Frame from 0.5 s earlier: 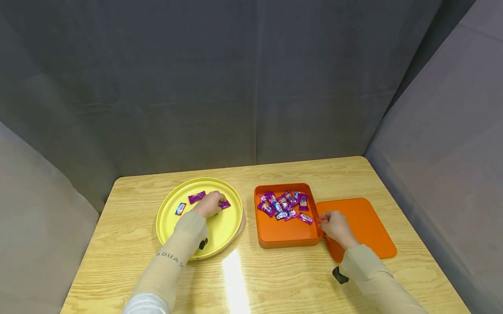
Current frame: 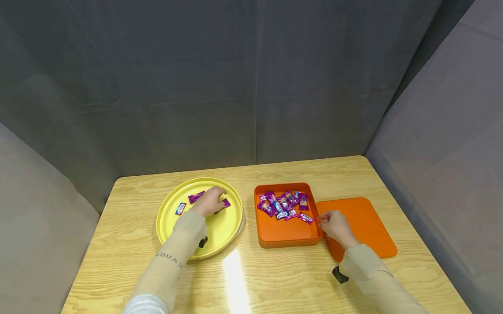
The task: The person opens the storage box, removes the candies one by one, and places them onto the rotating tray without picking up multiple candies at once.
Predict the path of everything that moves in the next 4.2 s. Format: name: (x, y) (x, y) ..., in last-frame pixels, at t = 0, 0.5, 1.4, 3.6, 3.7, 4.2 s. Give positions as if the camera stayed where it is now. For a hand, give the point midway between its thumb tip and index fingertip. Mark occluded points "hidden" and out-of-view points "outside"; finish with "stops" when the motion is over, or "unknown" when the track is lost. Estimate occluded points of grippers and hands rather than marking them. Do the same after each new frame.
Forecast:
small dark blue and white candy: (281, 215) (281, 215) (281, 215) hidden hidden (282, 194)
left hand: (234, 197) (252, 184) (291, 193) (295, 209) (296, 208) (288, 193)

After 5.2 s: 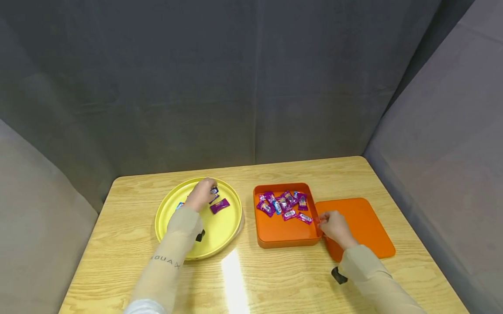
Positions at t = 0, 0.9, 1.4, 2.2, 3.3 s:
small dark blue and white candy: (214, 190) (198, 203) (196, 206) (195, 209) (193, 209)
left hand: (225, 189) (208, 203) (206, 205) (207, 202) (268, 181)

